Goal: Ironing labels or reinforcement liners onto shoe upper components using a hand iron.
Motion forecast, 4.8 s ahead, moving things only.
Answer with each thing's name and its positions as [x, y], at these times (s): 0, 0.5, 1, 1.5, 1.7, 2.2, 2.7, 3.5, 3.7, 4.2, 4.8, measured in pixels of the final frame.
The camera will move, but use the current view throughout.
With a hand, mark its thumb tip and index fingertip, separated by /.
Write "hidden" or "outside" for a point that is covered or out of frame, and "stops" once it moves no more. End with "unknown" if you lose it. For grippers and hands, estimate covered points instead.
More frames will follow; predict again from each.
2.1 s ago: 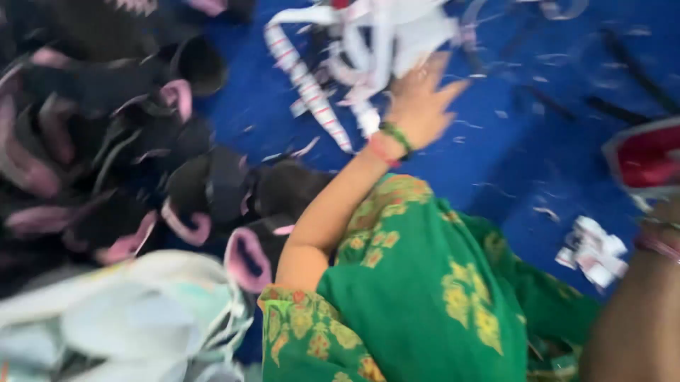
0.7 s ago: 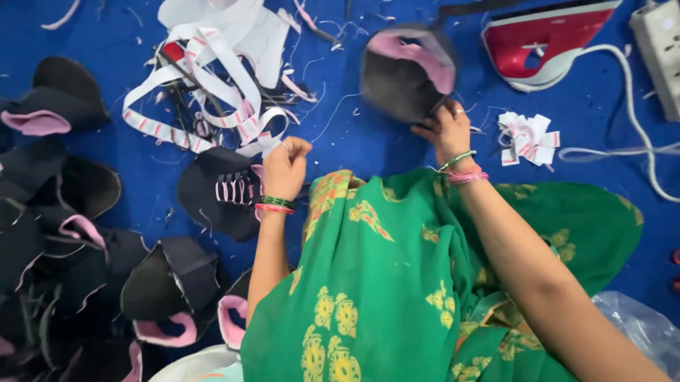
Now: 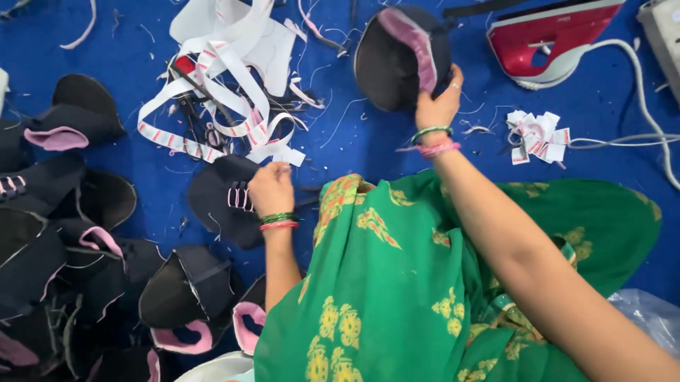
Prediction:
red and white hand iron: [547, 40] [547, 40] [547, 40] [547, 40] [547, 40] [547, 40] [543, 44] [461, 115] [451, 102] [453, 118] [446, 121]
black shoe upper with pink lining: [402, 59] [417, 69] [419, 83] [414, 77] [412, 80] [411, 76] [415, 79] [410, 86] [420, 88] stops
small white label: hidden [415, 97] [424, 65] [419, 59] [416, 63] [415, 59] [415, 63] [413, 69] stops
left hand: [290, 170]/[285, 168] [404, 87]/[408, 82] [424, 54]/[425, 48] [404, 82]/[416, 59] [396, 91]/[408, 63] [388, 99]/[406, 60] [387, 101]/[409, 59] [383, 110]/[390, 88] [399, 118]/[393, 76] [396, 121]/[396, 68] [398, 123]/[397, 69]
right hand: [423, 81]/[463, 61] [417, 115]/[427, 72] [427, 134]/[420, 89] [418, 130]/[418, 67] [415, 130]/[417, 69] [437, 107]/[445, 75] [552, 63]/[588, 49] [445, 93]/[449, 64] [437, 90]/[442, 62] [439, 105]/[439, 74] [425, 101]/[430, 71]

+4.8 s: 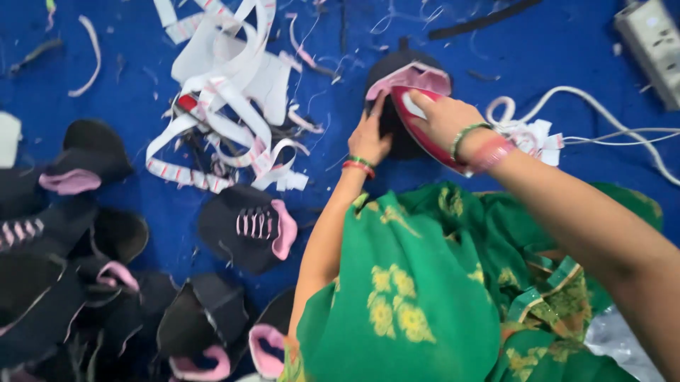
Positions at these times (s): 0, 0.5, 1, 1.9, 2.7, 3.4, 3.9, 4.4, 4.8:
red and white hand iron: [430, 127] [436, 117] [510, 170] [504, 94] [516, 69] stops
black shoe upper with pink lining: [408, 101] [402, 103] [407, 41] hidden hidden hidden hidden hidden hidden
black shoe upper with pink lining: [245, 227] [245, 227] [245, 227] [228, 243] [373, 128] [392, 122] [397, 126] stops
small white label: hidden hidden hidden hidden hidden hidden [488, 142] [448, 159] [463, 159]
left hand: [389, 136]/[381, 88] [374, 134]/[377, 88] [393, 27]/[393, 19] [212, 232]/[199, 216] [275, 199]/[285, 194] [372, 147]/[369, 124] [418, 147]/[420, 137] [445, 160]/[447, 156] [444, 153]/[450, 150]
right hand: [410, 113]/[410, 86] [422, 96]/[421, 71] [482, 135]/[492, 110] [516, 109]/[530, 79] [418, 141]/[421, 129] [511, 131]/[517, 127] [494, 145]/[503, 141] [511, 154]/[520, 151] [472, 164]/[478, 160]

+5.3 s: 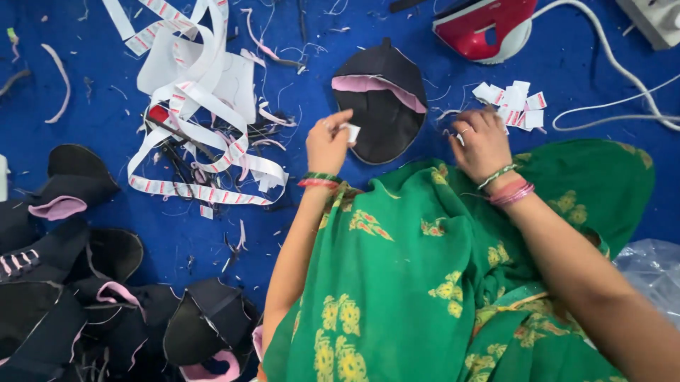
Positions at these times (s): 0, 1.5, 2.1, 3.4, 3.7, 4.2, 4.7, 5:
red and white hand iron: [486, 29] [486, 29] [486, 29] [418, 80] [406, 85] [415, 97] [408, 89] [405, 88]
black shoe upper with pink lining: [379, 103] [370, 83] [366, 83] [375, 79] [368, 80] stops
small white label: [350, 133] [371, 70] [368, 68] [367, 63] stops
left hand: [347, 124]/[353, 114] [366, 76]/[370, 64] [366, 99]/[369, 72] [360, 100]/[366, 64] [361, 103]/[365, 66] [362, 101]/[336, 62] [363, 106]/[338, 62] [359, 106]/[339, 62]
right hand: [440, 147]/[437, 132] [375, 115]/[377, 72] [379, 110]/[378, 72] [386, 81]/[389, 47] [384, 78]/[392, 47] [391, 81]/[395, 51] [376, 91]/[379, 60] [376, 89]/[379, 59]

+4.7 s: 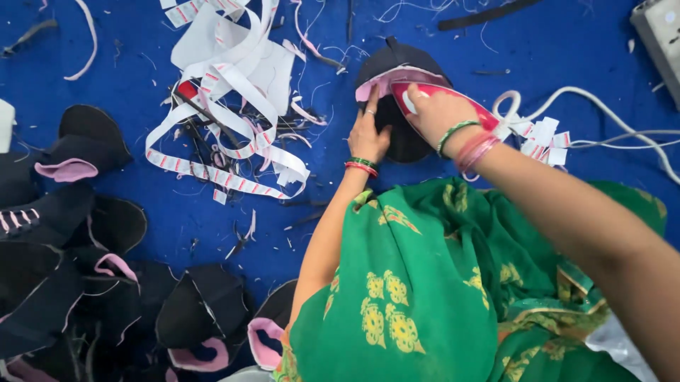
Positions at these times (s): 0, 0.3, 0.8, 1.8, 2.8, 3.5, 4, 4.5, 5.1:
red and white hand iron: [441, 115] [438, 112] [437, 109] [439, 113] [542, 43] [527, 87] [541, 75] stops
black shoe upper with pink lining: [203, 307] [203, 307] [203, 307] [203, 307] [203, 307] [254, 174] [407, 120] [407, 117] [403, 115]
left hand: [387, 125]/[371, 81] [383, 124]/[372, 80] [381, 127]/[380, 81] [379, 126]/[375, 82] [325, 117]/[311, 86] [263, 186]/[252, 177] [374, 123]/[374, 120] [215, 206]/[210, 200] [244, 200]/[234, 200]
right hand: [406, 112]/[412, 83] [407, 110]/[413, 83] [415, 95]/[424, 72] [414, 103]/[425, 76] [550, 87]/[559, 66] [522, 132]/[543, 116] [440, 139]/[443, 126] [403, 150]/[412, 110] [398, 157]/[408, 109]

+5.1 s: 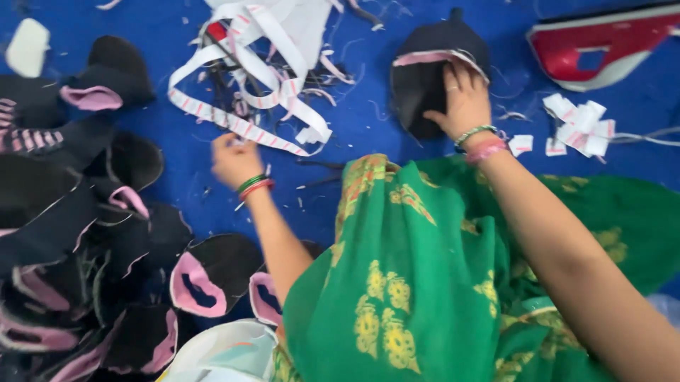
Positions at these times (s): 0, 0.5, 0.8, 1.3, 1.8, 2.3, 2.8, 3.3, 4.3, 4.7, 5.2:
red and white hand iron: [600, 49] [600, 49] [600, 49] [600, 49] [600, 49] [578, 40] [510, 78] [507, 85] [492, 94] [488, 91] [500, 93]
black shoe upper with pink lining: [438, 76] [450, 75] [449, 80] [449, 71] [450, 64] [455, 67] [461, 67] [459, 59] [456, 72] [460, 71] [452, 70]
small white label: hidden [470, 59] [478, 52] [480, 33] [478, 34] [477, 44] [473, 41] [468, 37] stops
left hand: [257, 140]/[248, 138] [451, 66]/[453, 61] [457, 53]/[457, 47] [440, 77]/[454, 49] [441, 86]/[453, 42] [441, 89]/[458, 42] [443, 90]/[458, 46] [442, 87]/[454, 44] [431, 91]/[436, 40] [430, 89]/[437, 43] [421, 87]/[437, 48]
right hand: [426, 119]/[447, 66] [440, 120]/[462, 77] [440, 120]/[468, 64] [448, 110]/[462, 54] [492, 96]/[515, 71] [601, 51]/[651, 35] [491, 76]/[492, 42] [499, 66]/[507, 35] [483, 80]/[488, 51] [472, 84]/[472, 55] [480, 70]/[487, 42]

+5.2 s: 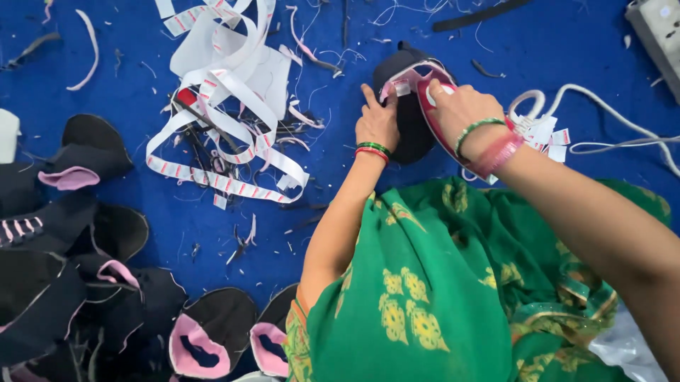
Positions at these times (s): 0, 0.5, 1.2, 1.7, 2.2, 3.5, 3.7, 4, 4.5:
red and white hand iron: [455, 122] [449, 109] [510, 62] [537, 74] [569, 89] stops
black shoe upper with pink lining: [212, 332] [212, 332] [212, 332] [196, 322] [310, 169] [424, 130] [426, 129] [425, 132] [423, 134]
small white label: hidden hidden hidden hidden hidden [434, 164] [408, 143] [415, 132] [426, 117]
left hand: [386, 122]/[394, 87] [389, 116]/[385, 74] [364, 4]/outside [176, 356]/[155, 365] [239, 167]/[235, 134] [435, 171]/[436, 162] [406, 139]/[411, 135] [423, 103]/[429, 101] [426, 113]/[427, 110]
right hand: [432, 105]/[433, 80] [423, 101]/[420, 86] [510, 81]/[534, 56] unknown

